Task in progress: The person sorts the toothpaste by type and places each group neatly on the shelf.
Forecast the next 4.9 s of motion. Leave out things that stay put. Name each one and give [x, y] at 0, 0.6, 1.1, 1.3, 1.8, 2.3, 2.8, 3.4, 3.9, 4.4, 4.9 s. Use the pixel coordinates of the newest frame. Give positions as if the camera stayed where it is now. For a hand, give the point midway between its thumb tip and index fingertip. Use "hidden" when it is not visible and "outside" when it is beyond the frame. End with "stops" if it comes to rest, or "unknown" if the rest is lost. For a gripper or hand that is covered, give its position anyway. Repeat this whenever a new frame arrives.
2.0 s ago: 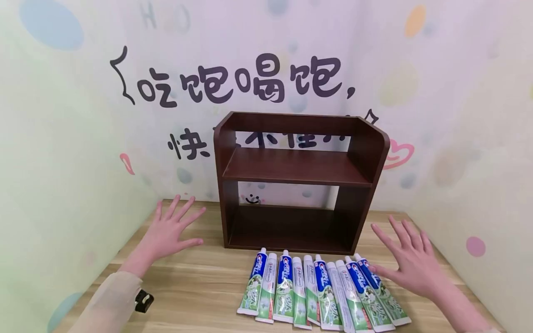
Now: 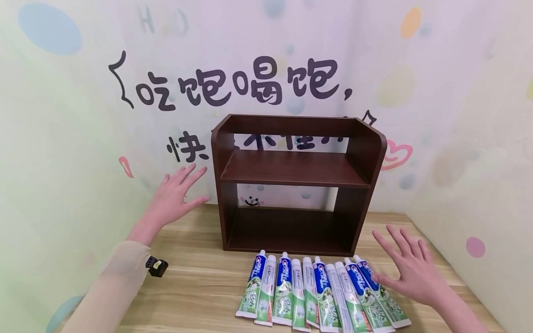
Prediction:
left hand: [207, 183] [212, 170] [214, 164] [217, 162] stops
right hand: [372, 255] [368, 257] [368, 263] [368, 264] [366, 265] [369, 268] [372, 274] [372, 279] stops

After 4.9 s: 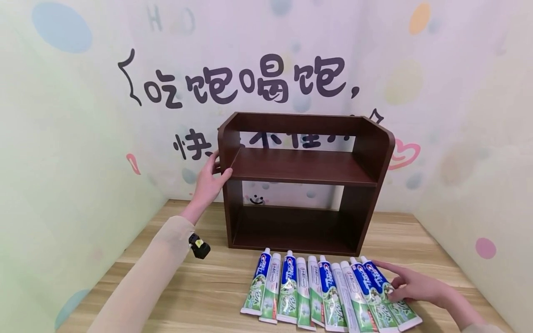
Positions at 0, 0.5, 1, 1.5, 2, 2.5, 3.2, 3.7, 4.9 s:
blue and green Crest toothpaste tube: [389, 292] [388, 292] [388, 293] [388, 289] [379, 276] [362, 266] [342, 228] [334, 208] [295, 150]
left hand: [226, 158] [227, 159] [227, 159] [226, 159] [226, 159] [227, 159] [225, 152] [228, 137] [229, 137]
right hand: [378, 278] [377, 277] [380, 278] [383, 275] [377, 263] [364, 254] [346, 220] [336, 200] [297, 144]

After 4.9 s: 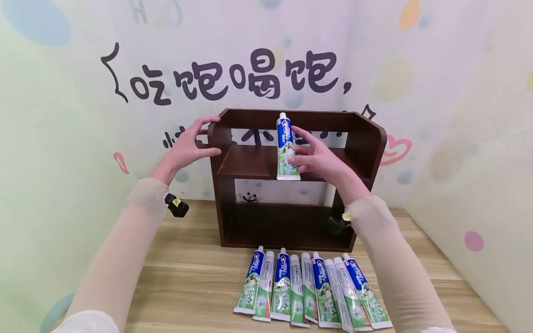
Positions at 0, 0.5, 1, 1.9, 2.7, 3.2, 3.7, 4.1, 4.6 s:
blue and green Crest toothpaste tube: [286, 147] [276, 141] [260, 138] [248, 147] [245, 150] [243, 150] stops
right hand: [289, 141] [279, 136] [264, 133] [249, 143] [245, 149] [243, 149] [241, 151] stops

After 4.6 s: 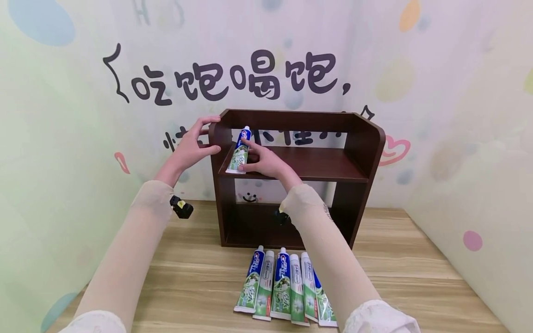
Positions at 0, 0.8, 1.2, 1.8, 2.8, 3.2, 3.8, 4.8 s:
right hand: [240, 152] [239, 158] [238, 158] [239, 158] [239, 158] [238, 159] [240, 154] [276, 180]

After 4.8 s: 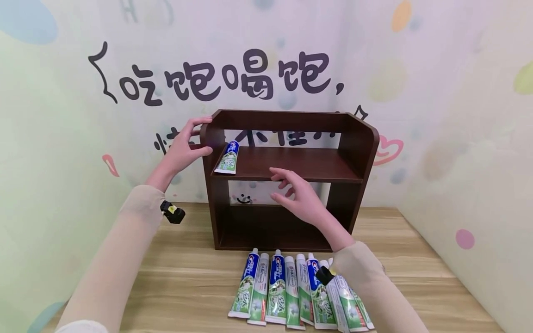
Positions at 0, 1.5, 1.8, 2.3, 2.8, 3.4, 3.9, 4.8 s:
right hand: [270, 182] [304, 232] [308, 239] [321, 247] [337, 253] [349, 266] [351, 278] [351, 278]

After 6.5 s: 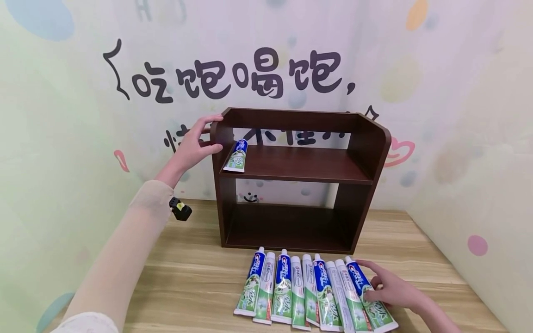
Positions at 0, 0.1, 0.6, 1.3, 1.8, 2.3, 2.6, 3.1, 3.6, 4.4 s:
blue and green Crest toothpaste tube: [367, 294] [367, 295] [367, 294] [366, 291] [363, 284] [359, 280] [357, 277] [354, 272] [351, 265] [339, 249]
right hand: [358, 278] [358, 278] [358, 277] [359, 275] [358, 269] [356, 265] [354, 263] [353, 257] [350, 250] [337, 234]

